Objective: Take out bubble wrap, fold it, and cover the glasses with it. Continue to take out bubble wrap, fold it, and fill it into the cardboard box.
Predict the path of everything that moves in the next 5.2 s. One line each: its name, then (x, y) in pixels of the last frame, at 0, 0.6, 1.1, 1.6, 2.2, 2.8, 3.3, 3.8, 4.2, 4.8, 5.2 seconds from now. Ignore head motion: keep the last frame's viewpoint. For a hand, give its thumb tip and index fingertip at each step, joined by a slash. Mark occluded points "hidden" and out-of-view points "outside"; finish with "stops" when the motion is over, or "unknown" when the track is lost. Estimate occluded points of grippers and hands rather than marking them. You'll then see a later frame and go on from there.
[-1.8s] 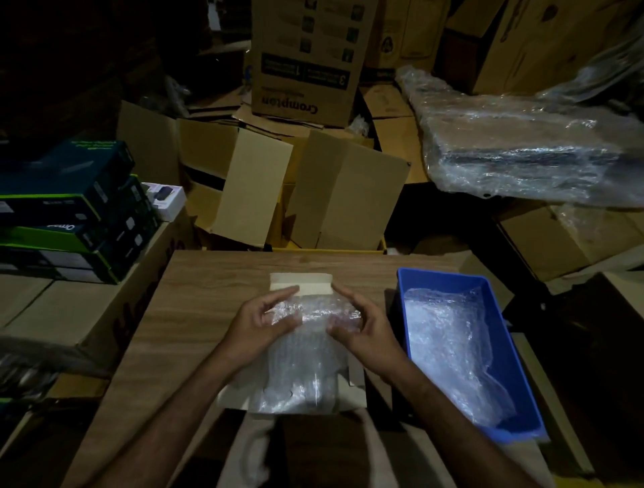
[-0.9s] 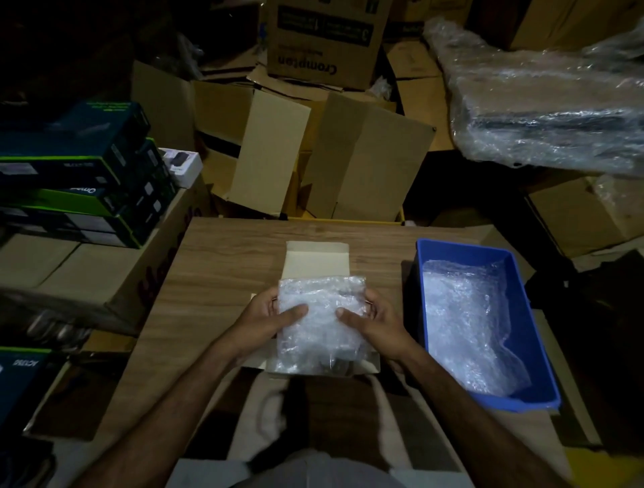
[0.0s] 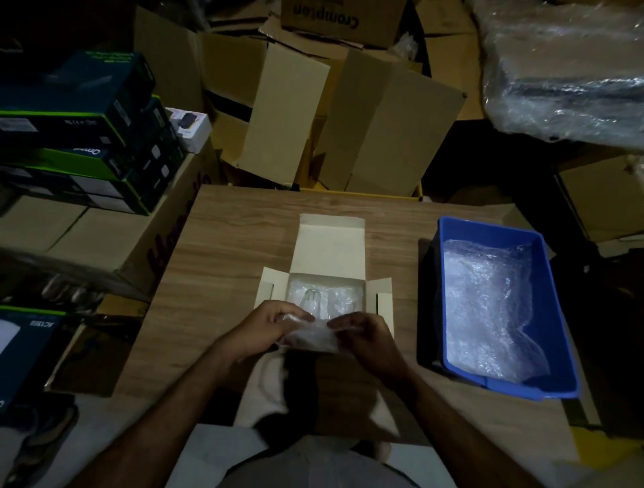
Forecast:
clear bubble wrap sheet: (312, 335) (320, 303) (326, 308) (325, 308) (330, 312) (336, 315) (336, 315) (336, 315) hidden hidden hidden
clear bubble wrap sheet: (489, 309) (489, 309) (489, 309) (489, 309) (489, 309) (489, 309) (489, 308) (518, 313) (460, 287) (356, 296) (339, 303)
left hand: (302, 322)/(313, 317) (314, 292)/(320, 285) (320, 294)/(322, 293) (320, 304)/(325, 294) (380, 304)/(379, 284) (455, 320)/(448, 288) (453, 315)/(458, 278) (494, 302)/(506, 277) (436, 278)/(452, 252) (312, 250)/(321, 265) (290, 263)/(278, 242)
right hand: (337, 329)/(331, 326) (332, 327)/(328, 317) (318, 336)/(324, 330) (320, 341)/(326, 326) (413, 320)/(420, 290) (479, 361)/(472, 317) (491, 328)/(479, 318) (531, 314)/(523, 292) (489, 299)/(478, 270) (413, 272)/(384, 271) (383, 284)/(412, 242)

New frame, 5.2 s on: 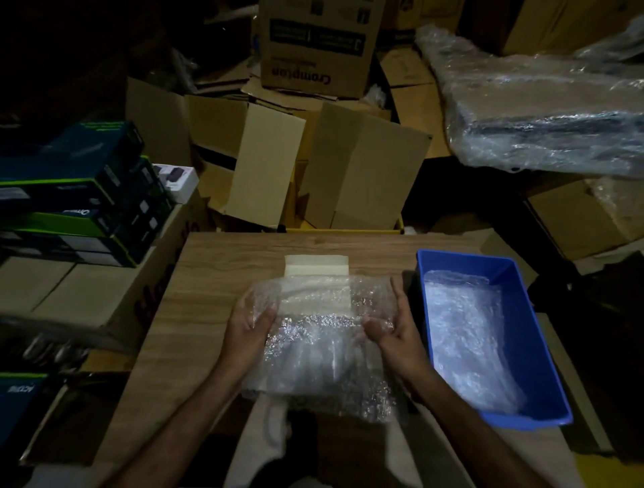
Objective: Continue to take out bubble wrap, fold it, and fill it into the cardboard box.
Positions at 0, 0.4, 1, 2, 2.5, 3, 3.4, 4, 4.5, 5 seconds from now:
clear bubble wrap sheet: (322, 344) (317, 351) (317, 338) (310, 359) (304, 360) (311, 359) (311, 361) (297, 377) (281, 350) (281, 355)
left hand: (274, 307)/(262, 287) (275, 342)/(274, 307) (266, 329)/(271, 326) (308, 347)/(296, 310) (295, 363)/(293, 311) (288, 339)/(293, 333) (279, 339)/(297, 345) (278, 367)/(294, 361) (276, 321)/(288, 324) (285, 373)/(289, 328)
right hand: (364, 322)/(388, 278) (358, 347)/(364, 310) (365, 301)/(363, 297) (330, 342)/(323, 323) (317, 370)/(334, 311) (333, 339)/(333, 335) (341, 343)/(330, 342) (322, 382)/(317, 374) (280, 373)/(288, 359) (300, 380)/(306, 357)

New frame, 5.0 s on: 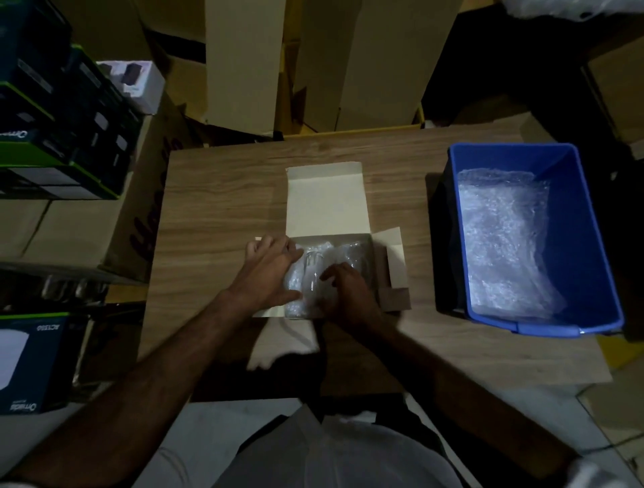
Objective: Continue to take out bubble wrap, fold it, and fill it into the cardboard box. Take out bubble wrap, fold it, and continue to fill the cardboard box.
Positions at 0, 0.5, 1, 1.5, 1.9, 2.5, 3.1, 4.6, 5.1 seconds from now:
clear bubble wrap sheet: (506, 244) (506, 244) (506, 244) (506, 244) (506, 244) (506, 244) (506, 244) (518, 270) (544, 262)
left hand: (302, 298)/(301, 252) (305, 305)/(293, 265) (301, 293)/(302, 267) (298, 308)/(294, 266) (325, 294)/(312, 260) (385, 270)/(374, 233) (484, 264)/(477, 227) (477, 248)/(496, 209) (489, 250)/(498, 214)
right hand: (319, 304)/(323, 280) (324, 300)/(317, 271) (328, 296)/(315, 271) (326, 295)/(320, 274) (348, 310)/(344, 277) (419, 266)/(425, 226) (503, 310)/(501, 254) (556, 282)/(545, 235) (522, 291)/(522, 246)

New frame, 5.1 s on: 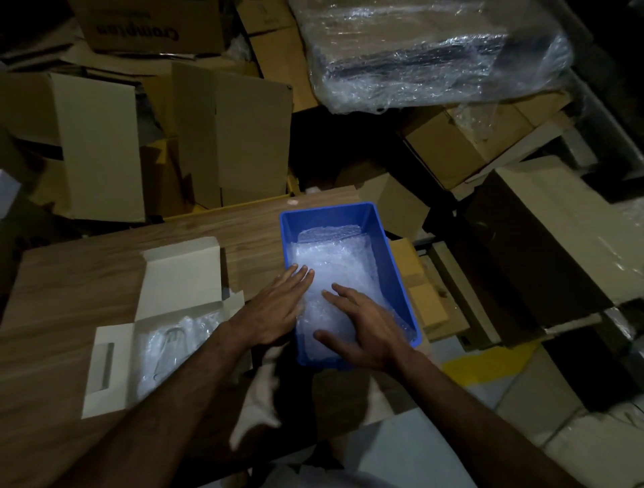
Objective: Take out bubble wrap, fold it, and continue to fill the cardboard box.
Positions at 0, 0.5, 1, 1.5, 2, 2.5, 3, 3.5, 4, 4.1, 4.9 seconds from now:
clear bubble wrap sheet: (334, 302) (335, 303) (326, 311) (205, 295) (91, 345) (100, 377) (130, 365) (134, 357) (132, 365) (132, 367) (137, 382)
left hand: (304, 299)/(309, 266) (306, 296)/(309, 266) (315, 317)/(286, 267) (176, 288)/(190, 259) (60, 313)/(69, 304) (52, 308)/(86, 325) (57, 345)/(40, 319) (82, 366)/(74, 364) (69, 359)/(77, 344) (74, 371)/(80, 352) (79, 395)/(82, 380)
right hand: (319, 331)/(327, 291) (326, 328)/(339, 285) (352, 306)/(336, 263) (261, 295)/(245, 262) (147, 259)/(160, 253) (135, 341)/(140, 342) (199, 314)/(212, 282) (204, 333)/(207, 336) (193, 336)/(199, 319) (199, 336)/(202, 317) (205, 353)/(213, 323)

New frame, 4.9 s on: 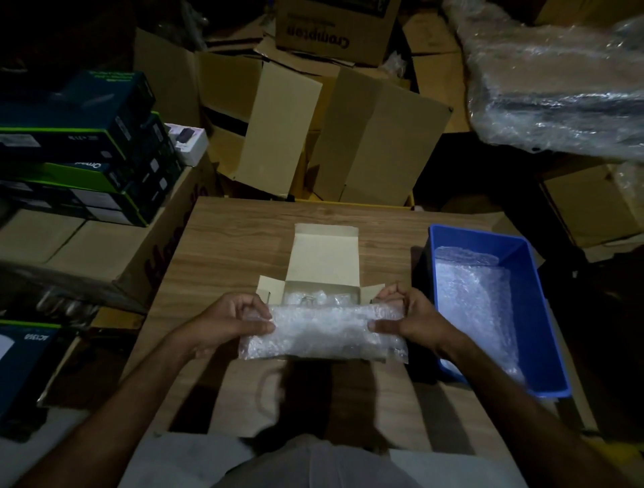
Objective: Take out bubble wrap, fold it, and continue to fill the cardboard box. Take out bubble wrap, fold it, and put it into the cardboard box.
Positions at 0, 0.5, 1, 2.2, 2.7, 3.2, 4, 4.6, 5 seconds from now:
clear bubble wrap sheet: (322, 332) (318, 311) (323, 292) (324, 297) (321, 295) stops
left hand: (275, 326)/(272, 315) (270, 305)/(282, 315) (296, 286)/(289, 284) (325, 311)/(319, 284) (318, 325)/(312, 291) (327, 327)/(315, 289) (385, 308)/(380, 300) (449, 323)/(453, 286) (447, 338)/(462, 286)
right hand: (371, 328)/(377, 305) (363, 311)/(357, 313) (358, 290)/(355, 291) (335, 318)/(343, 306) (328, 341)/(340, 313) (326, 341)/(341, 292) (423, 318)/(432, 284) (474, 361)/(465, 321) (496, 332)/(484, 311)

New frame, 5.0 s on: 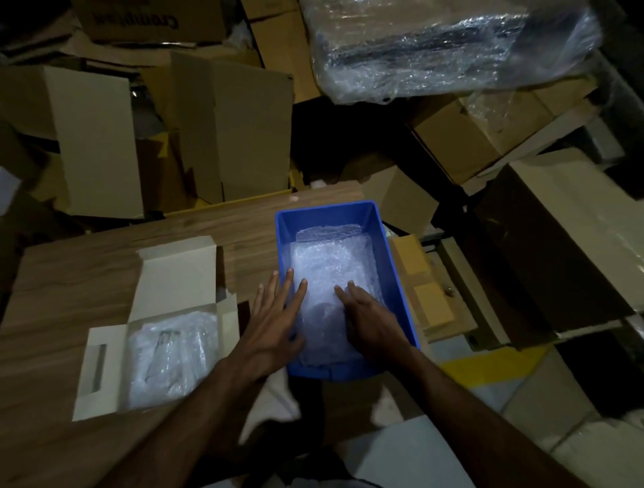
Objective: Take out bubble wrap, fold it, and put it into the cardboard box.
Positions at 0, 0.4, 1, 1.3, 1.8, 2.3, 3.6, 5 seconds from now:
clear bubble wrap sheet: (332, 297) (305, 304) (126, 355) (127, 347) (115, 375) (110, 367) (91, 406) (171, 387)
left hand: (302, 334)/(303, 276) (283, 281)/(289, 245) (83, 346)/(72, 294) (55, 328)/(79, 317) (59, 358)/(74, 355) (56, 385)/(69, 356) outside/(56, 395) (147, 383)/(153, 380)
right hand: (346, 312)/(340, 291) (335, 309)/(324, 262) (201, 310)/(169, 288) (150, 305)/(137, 314) (149, 332)/(170, 319) (145, 368)/(158, 317) (157, 379)/(154, 374) (191, 371)/(188, 363)

